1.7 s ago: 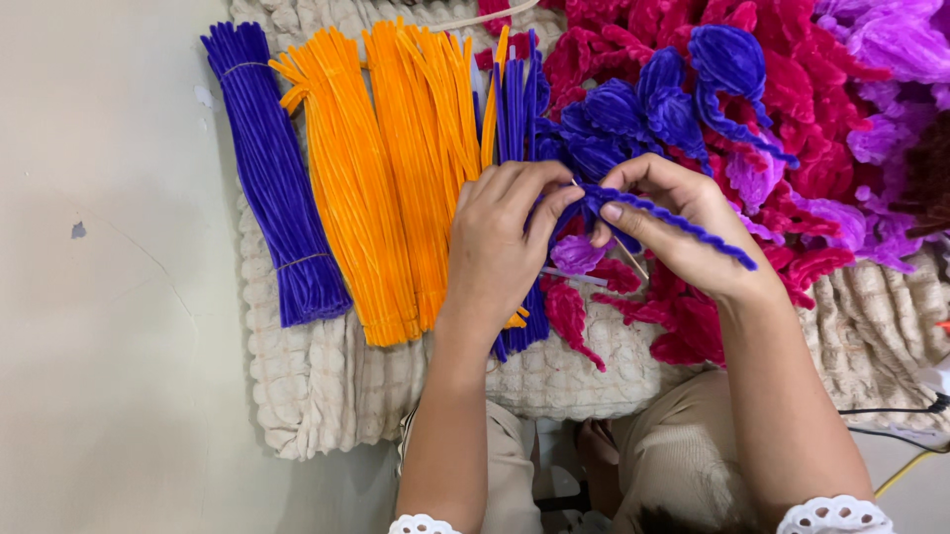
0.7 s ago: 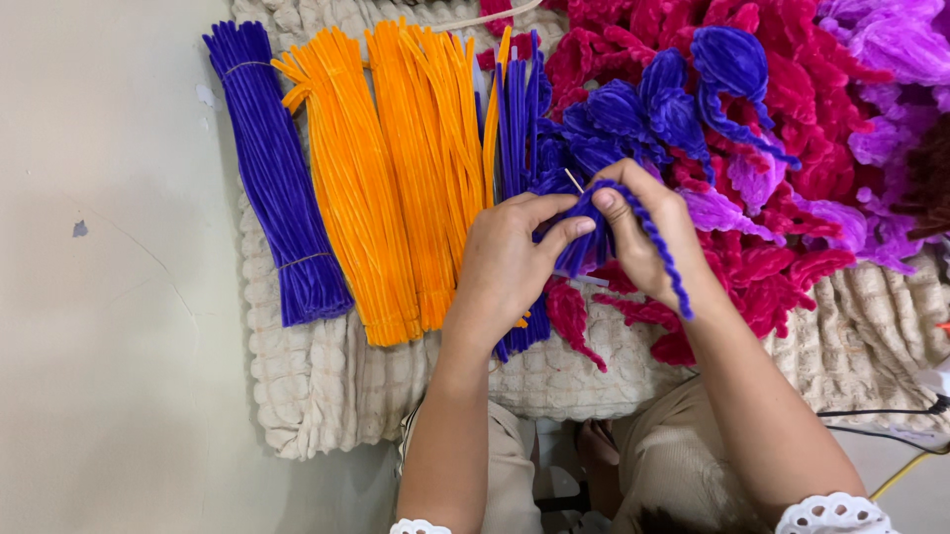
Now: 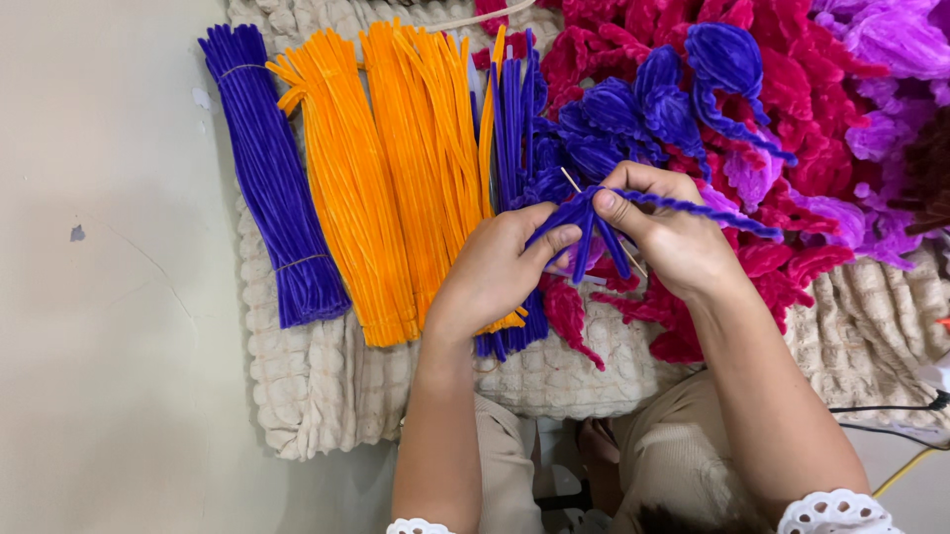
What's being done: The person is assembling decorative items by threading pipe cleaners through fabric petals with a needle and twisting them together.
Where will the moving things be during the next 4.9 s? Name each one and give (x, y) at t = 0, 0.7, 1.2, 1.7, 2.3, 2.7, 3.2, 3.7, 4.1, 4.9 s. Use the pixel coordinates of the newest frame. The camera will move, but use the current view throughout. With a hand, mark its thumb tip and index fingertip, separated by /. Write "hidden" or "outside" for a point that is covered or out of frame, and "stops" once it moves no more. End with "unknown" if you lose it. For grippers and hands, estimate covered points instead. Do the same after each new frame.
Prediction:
blue pipe cleaner petal: (582, 217) (580, 215) (582, 212) (582, 207) (563, 197) (564, 191) (568, 187) (568, 177) stops
left hand: (574, 228)/(573, 247) (569, 217)/(567, 202) (582, 227)/(571, 204) (591, 219)/(589, 204) (571, 201)/(572, 194) (568, 195)/(565, 182) (574, 205)/(564, 192) (571, 195)/(565, 185) (565, 190)/(561, 180) (590, 207)/(581, 226)
right hand: (590, 195)/(594, 214) (590, 185)/(593, 190) (591, 188)/(593, 194) (589, 188)/(588, 181) (577, 217)/(569, 209) (564, 226)/(553, 223) (570, 214)/(556, 210) (564, 216)/(546, 235) (577, 206)/(569, 239) (580, 216)/(573, 253)

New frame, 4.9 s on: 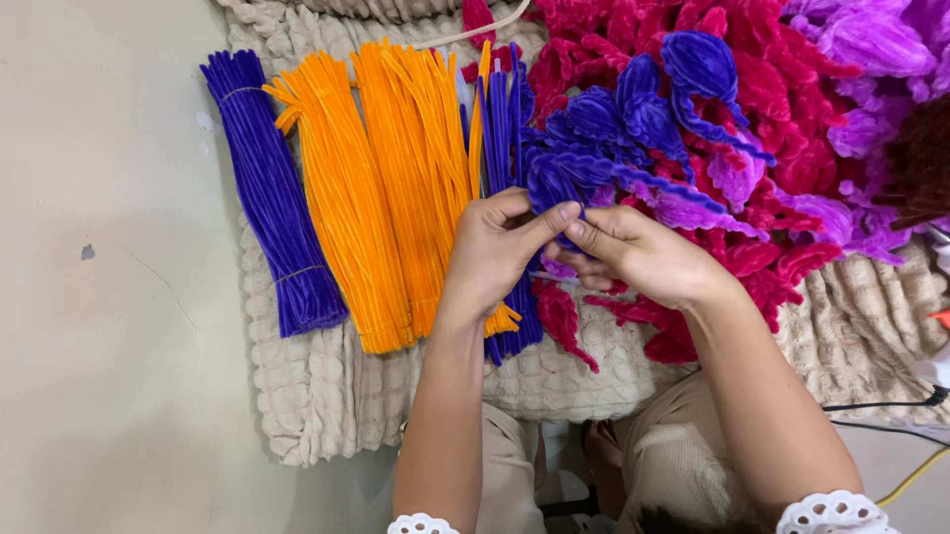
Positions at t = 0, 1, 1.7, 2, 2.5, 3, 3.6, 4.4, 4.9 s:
blue pipe cleaner petal: (552, 184) (525, 178) (524, 174) (529, 173) (530, 178) (524, 179) (521, 224) (495, 256) (489, 267)
left hand: (575, 211)/(568, 230) (557, 185)/(553, 202) (553, 180)/(545, 204) (564, 174)/(558, 194) (569, 184)/(560, 198) (568, 180)/(556, 193) (531, 238)/(529, 217) (503, 253)/(501, 280) (491, 267)/(484, 297)
right hand: (567, 220)/(562, 257) (574, 197)/(565, 190) (552, 226)/(565, 201) (563, 208)/(573, 198) (560, 207)/(559, 184) (567, 203)/(570, 200) (548, 209)/(543, 225) (534, 236)/(515, 247) (508, 264)/(506, 260)

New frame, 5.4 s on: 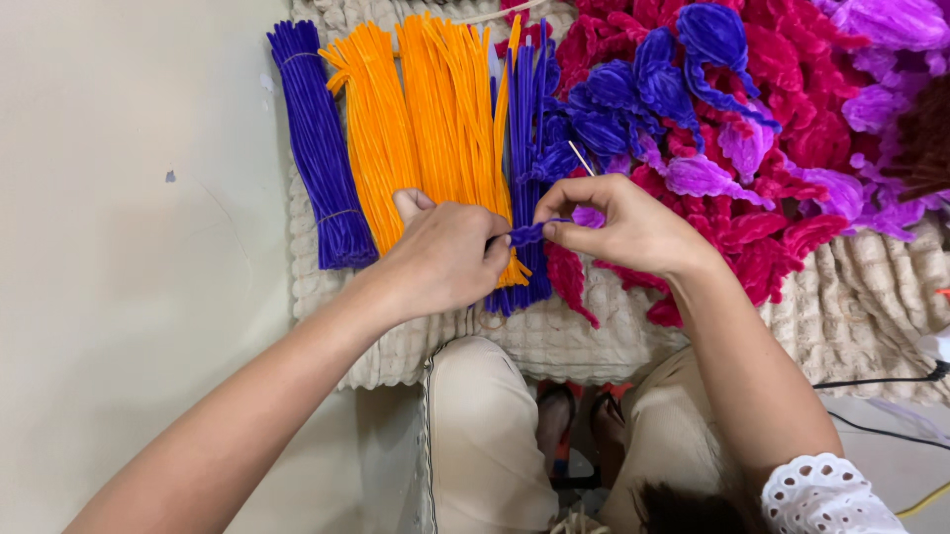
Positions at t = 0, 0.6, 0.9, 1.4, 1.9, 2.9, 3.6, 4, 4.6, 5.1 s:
blue pipe cleaner petal: (517, 236) (531, 209) (550, 290) (562, 219) (599, 282) (642, 160) (602, 162) (599, 165) (561, 152) (555, 150)
left hand: (501, 248)/(489, 273) (527, 204)/(525, 242) (550, 294)/(546, 318) (562, 228)/(571, 231) (611, 290)/(619, 320) (648, 149)/(667, 188) (616, 161)/(613, 155) (596, 168)/(606, 160) (574, 146)/(576, 155) (577, 150)/(571, 167)
right hand: (544, 234)/(535, 228) (550, 251)/(544, 252) (559, 257)/(566, 266) (587, 222)/(600, 245) (621, 251)/(620, 261) (679, 130)/(663, 125) (654, 135)/(646, 127) (646, 149)/(660, 144) (593, 170)/(600, 190) (584, 175)/(593, 187)

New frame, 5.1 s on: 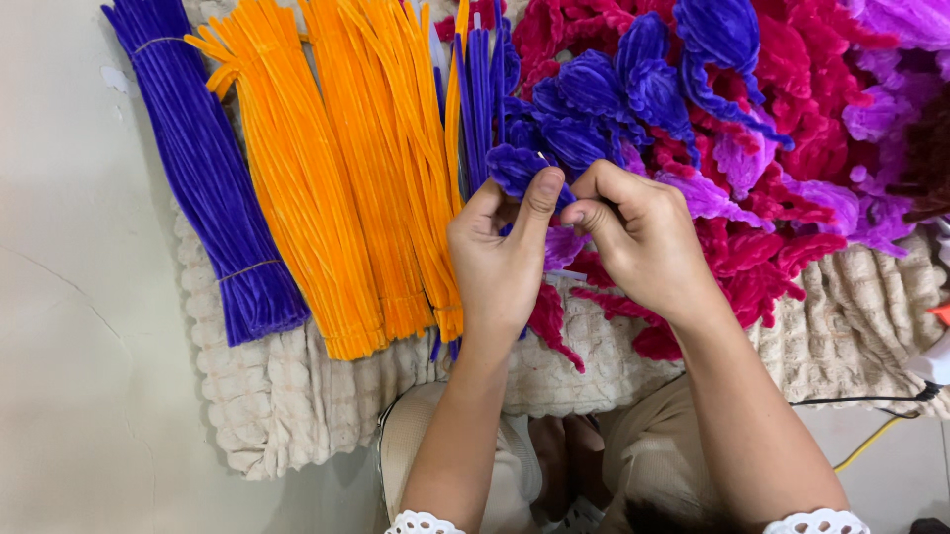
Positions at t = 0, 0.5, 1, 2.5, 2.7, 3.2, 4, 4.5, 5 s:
blue pipe cleaner petal: (527, 175) (537, 179) (545, 194) (552, 223) (554, 201) (560, 201) (556, 226) (565, 181) (580, 192)
left hand: (556, 178)/(548, 196) (548, 175)/(553, 206) (531, 166)/(540, 193) (522, 177)/(549, 214) (496, 175)/(532, 203) (520, 176)/(556, 206) (520, 185)/(540, 235) (587, 219)/(569, 210) (593, 235)/(571, 234)
right hand: (562, 203)/(573, 215) (569, 212)/(582, 230) (572, 213)/(588, 229) (562, 226)/(584, 239) (579, 219)/(594, 230) (580, 220)/(600, 229) (585, 227)/(599, 249) (612, 181)/(599, 159) (611, 231)/(586, 201)

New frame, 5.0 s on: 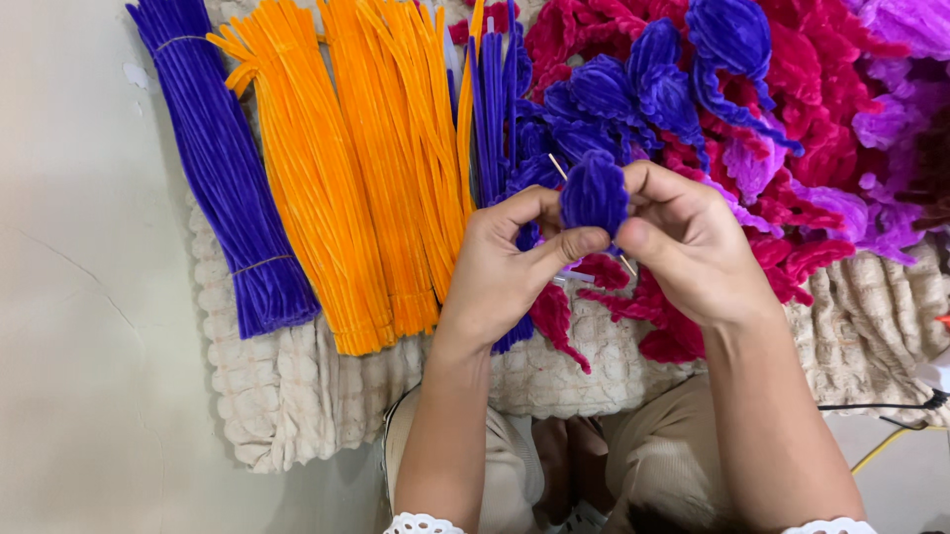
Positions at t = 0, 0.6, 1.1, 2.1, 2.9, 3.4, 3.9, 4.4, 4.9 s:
blue pipe cleaner petal: (594, 194) (591, 190) (602, 190) (610, 186) (611, 187) (618, 190) (622, 181) (621, 185) (608, 191)
left hand: (606, 237)/(584, 236) (603, 232)/(583, 221) (602, 229)/(594, 218) (596, 220)/(596, 210) (588, 200)/(595, 206) (606, 213)/(601, 211) (602, 214)/(603, 199) (598, 203)/(604, 200) (607, 214)/(609, 201)
right hand: (624, 233)/(599, 203) (623, 199)/(600, 191) (620, 208)/(602, 198) (626, 201)/(602, 185) (630, 195)/(597, 180) (638, 208)/(597, 166) (644, 200)/(605, 174) (645, 188)/(614, 168) (633, 196)/(598, 193)

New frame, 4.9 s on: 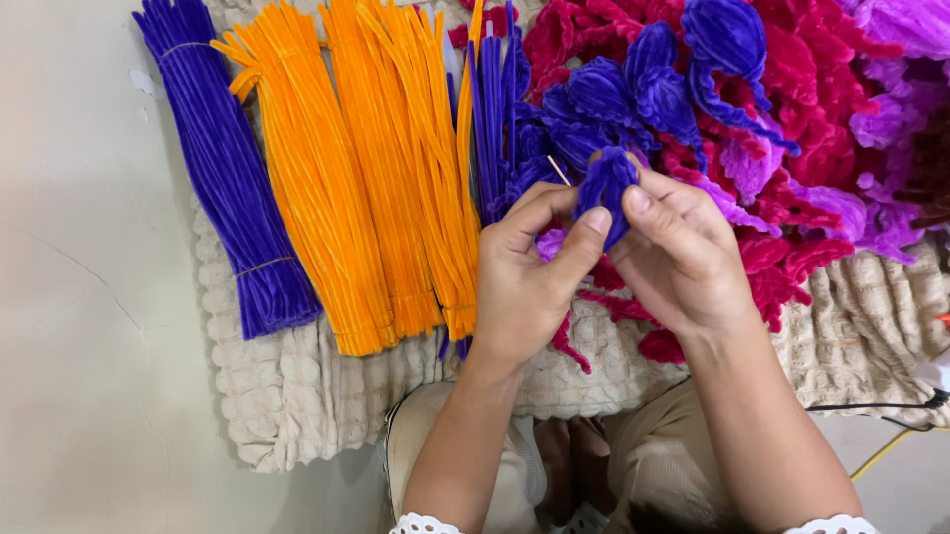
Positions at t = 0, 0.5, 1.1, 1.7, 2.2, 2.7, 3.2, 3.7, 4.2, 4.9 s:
blue pipe cleaner petal: (606, 193) (587, 199) (587, 193) (611, 199) (603, 185) (592, 215) (604, 215) (626, 195) (645, 198) hidden
left hand: (604, 215)/(607, 203) (577, 221)/(586, 210) (574, 215)/(584, 208) (585, 224)/(583, 214) (570, 207)/(577, 188) (570, 218)/(583, 192) (570, 230)/(581, 230) (554, 249)/(586, 224) (480, 181)/(497, 190) (492, 124)/(486, 123)
right hand: (631, 198)/(596, 195) (605, 214)/(578, 208) (594, 210)/(588, 202) (604, 227)/(597, 211) (602, 213)/(592, 185) (622, 177)/(607, 200) (638, 178)/(615, 201) (669, 151)/(638, 161) (663, 147)/(650, 162) (604, 133)/(589, 132)

